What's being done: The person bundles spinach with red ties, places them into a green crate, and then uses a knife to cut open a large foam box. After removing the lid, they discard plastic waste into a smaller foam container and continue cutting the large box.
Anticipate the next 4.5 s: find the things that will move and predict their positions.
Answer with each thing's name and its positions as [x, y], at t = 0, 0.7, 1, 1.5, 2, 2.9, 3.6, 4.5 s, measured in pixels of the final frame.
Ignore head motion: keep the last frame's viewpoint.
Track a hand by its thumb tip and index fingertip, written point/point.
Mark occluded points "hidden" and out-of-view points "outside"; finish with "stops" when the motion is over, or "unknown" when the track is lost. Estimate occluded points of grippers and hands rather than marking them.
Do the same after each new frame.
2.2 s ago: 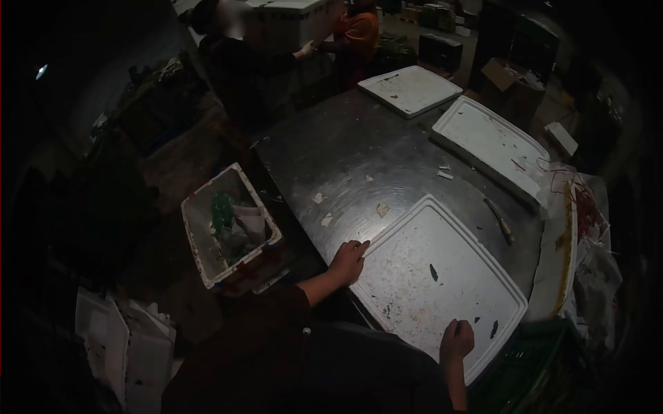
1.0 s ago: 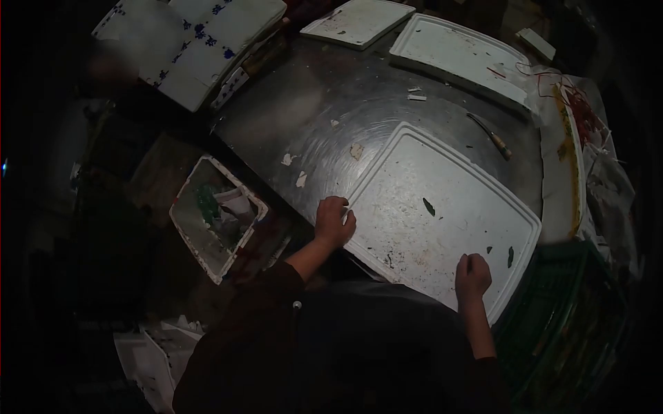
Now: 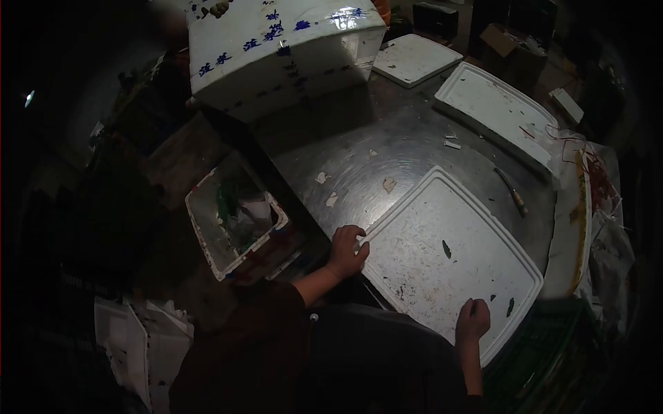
knife with wooden handle: [512, 190] [512, 190] [512, 190] [512, 190] [512, 190] [437, 137] [460, 154] [424, 159]
large white foam box with blue lettering: [282, 57] [282, 57] [264, 116] [300, 93] [359, 66] [381, 93] [379, 107] [354, 106]
left hand: [365, 246]/[362, 235] [200, 177]/[193, 165] [181, 160]/[184, 143] [191, 150]/[208, 137] [229, 152]/[225, 131] [227, 123]/[239, 111] [226, 112]/[243, 104] [226, 118]/[248, 108]
right hand: [472, 301]/[472, 307] [466, 291]/[468, 294] [391, 215]/[408, 203] [344, 113]/[375, 106] [496, 172]/[502, 163] [435, 134]/[429, 140] [454, 151]/[451, 156] [417, 159]/[420, 165]

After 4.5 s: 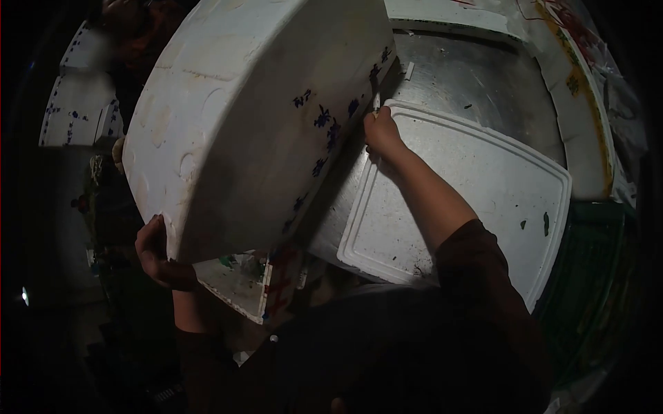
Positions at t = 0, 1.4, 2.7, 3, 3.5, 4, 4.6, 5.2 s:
knife with wooden handle: [376, 108] [291, 274] [186, 217] [195, 207] [194, 206] [203, 214] [223, 235] [268, 253]
large white foam box with blue lettering: [254, 119] [240, 206] [206, 171] [206, 171] [206, 171] [206, 171] [206, 171] [263, 197]
left hand: [144, 254]/[154, 219] [173, 277]/[162, 256] [204, 333]/[200, 327] [203, 332]/[200, 326] [204, 329]/[200, 324] [204, 326]/[201, 321] [182, 294]/[171, 282] [174, 247]/[160, 233]
right hand: [369, 115]/[376, 118] [283, 279]/[289, 277] [197, 222]/[201, 216] [204, 209]/[210, 202] [205, 208]/[210, 202] [212, 215]/[220, 208] [238, 239]/[244, 235] [280, 257]/[280, 244]

